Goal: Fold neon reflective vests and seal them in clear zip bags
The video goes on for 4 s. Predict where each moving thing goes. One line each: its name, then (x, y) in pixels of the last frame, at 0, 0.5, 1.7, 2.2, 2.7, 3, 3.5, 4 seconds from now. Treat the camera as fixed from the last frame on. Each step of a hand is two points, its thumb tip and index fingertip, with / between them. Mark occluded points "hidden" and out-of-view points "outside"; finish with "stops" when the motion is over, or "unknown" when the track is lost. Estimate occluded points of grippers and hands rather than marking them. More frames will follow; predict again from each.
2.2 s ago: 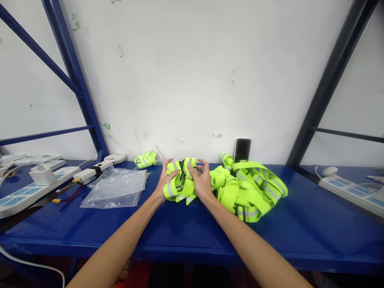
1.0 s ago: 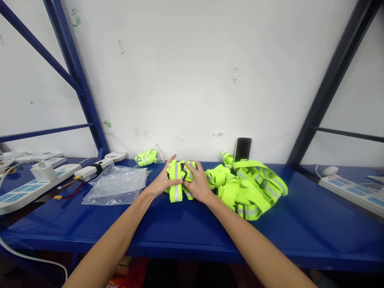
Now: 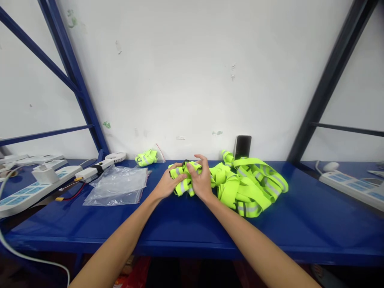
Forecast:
neon reflective strap vest: (184, 178) (181, 171) (185, 169) (186, 175) (181, 173) (181, 177) (186, 174) (188, 176)
left hand: (186, 176)/(185, 169) (182, 169)/(182, 166) (186, 173)/(183, 159) (184, 172)/(178, 164) (175, 162)/(174, 163) (172, 161)/(174, 162) (192, 184)/(183, 158) (193, 187)/(181, 159)
right hand: (188, 165)/(194, 156) (192, 164)/(191, 156) (192, 161)/(195, 149) (189, 160)/(187, 161) (184, 167)/(186, 160) (186, 163)/(186, 159) (194, 161)/(194, 158) (193, 161)/(185, 165)

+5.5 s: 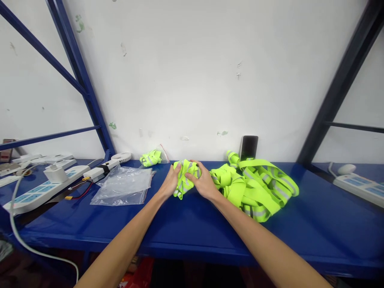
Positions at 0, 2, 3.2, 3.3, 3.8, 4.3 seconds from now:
clear zip bag: (125, 183) (125, 183) (125, 183) (124, 182) (144, 179) (155, 177)
right hand: (187, 174)/(188, 162) (174, 182)/(174, 164) (178, 180)/(180, 177) (177, 179)/(178, 176) (183, 169)/(181, 168) (186, 167)/(184, 166)

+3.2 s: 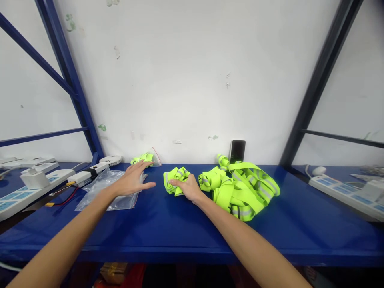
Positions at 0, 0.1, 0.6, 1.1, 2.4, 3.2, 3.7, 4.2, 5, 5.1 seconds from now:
neon reflective strap vest: (176, 180) (174, 178) (176, 177) (181, 175) (174, 180) (173, 177) (173, 177) (172, 180) (170, 185) (167, 186)
clear zip bag: (113, 187) (114, 186) (136, 182) (147, 180) (148, 186) stops
left hand: (153, 183)/(154, 164) (141, 192)/(143, 169) (163, 191)/(162, 160) (173, 188)/(172, 164) (174, 190)/(174, 166) (173, 183)/(172, 165) (172, 185)/(173, 166) (171, 187)/(174, 167) (167, 186)/(173, 172) (164, 185)/(170, 171)
right hand: (171, 182)/(172, 179) (169, 182)/(170, 179) (176, 172)/(174, 171) (178, 169)/(177, 169) (178, 172)/(179, 161) (174, 180)/(172, 165) (171, 180)/(172, 170) (172, 181)/(170, 169) (167, 187)/(166, 181) (170, 185)/(167, 182)

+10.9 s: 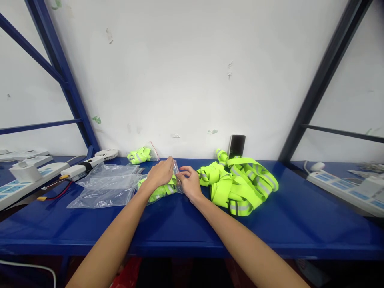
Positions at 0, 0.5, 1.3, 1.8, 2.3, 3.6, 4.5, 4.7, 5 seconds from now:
left hand: (175, 162)/(173, 166) (175, 163)/(173, 165) (176, 163)/(174, 167) (178, 167)/(176, 169) (177, 169)/(178, 171) (172, 163)/(172, 167) (172, 162)/(172, 167) (173, 162)/(173, 167) (167, 156)/(169, 159)
right hand: (177, 173)/(180, 170) (178, 174)/(180, 171) (178, 175)/(180, 168) (178, 172)/(177, 174) (179, 172)/(177, 174) (178, 185)/(179, 189) (181, 185)/(182, 194) (179, 186)/(182, 195) (179, 183)/(181, 190)

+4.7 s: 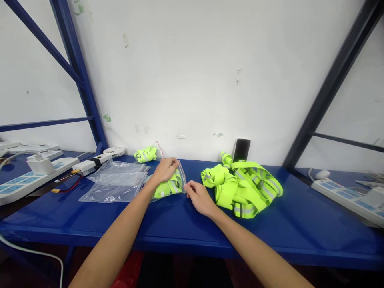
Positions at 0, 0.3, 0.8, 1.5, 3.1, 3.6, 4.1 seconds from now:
neon reflective strap vest: (167, 186) (169, 185) (173, 157) stops
clear zip bag: (169, 183) (170, 183) (176, 157) stops
neon reflective strap vest: (215, 177) (215, 177) (215, 177) (209, 171) (182, 191) (187, 196) (179, 197)
left hand: (179, 162)/(179, 167) (175, 156)/(176, 159) (176, 170)/(176, 167) (188, 177)/(191, 170) (172, 164)/(178, 164) (183, 175)/(187, 160) (177, 160)/(178, 162)
right hand: (186, 185)/(188, 194) (186, 183)/(187, 189) (183, 162)/(185, 155) (213, 172)/(211, 167) (195, 172)/(195, 166) (200, 169)/(199, 168) (193, 175)/(197, 160)

